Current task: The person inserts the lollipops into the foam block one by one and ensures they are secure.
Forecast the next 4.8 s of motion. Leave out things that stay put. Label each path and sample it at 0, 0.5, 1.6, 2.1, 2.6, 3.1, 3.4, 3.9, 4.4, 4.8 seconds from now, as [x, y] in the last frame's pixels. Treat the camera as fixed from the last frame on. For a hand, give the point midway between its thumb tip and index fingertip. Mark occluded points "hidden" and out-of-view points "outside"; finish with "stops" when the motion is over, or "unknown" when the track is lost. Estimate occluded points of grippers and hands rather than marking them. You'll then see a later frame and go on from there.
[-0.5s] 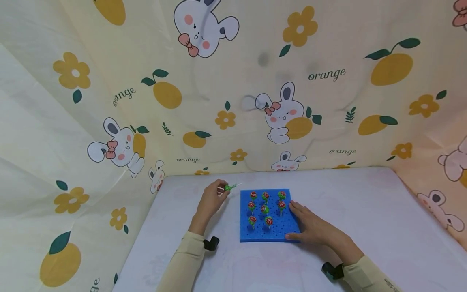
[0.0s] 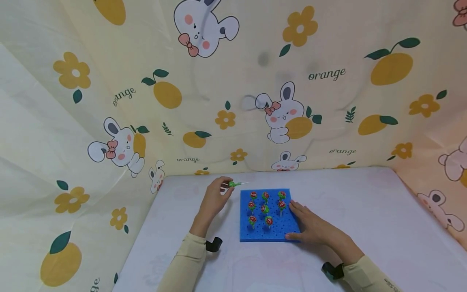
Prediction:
red and green wrapped lollipop: [233, 184] [239, 181] [269, 198] [276, 205] [280, 211] [280, 215] [281, 216] stops
left hand: [238, 184] [245, 181] [274, 198] [281, 205] [284, 210] [286, 214] [287, 215] stops

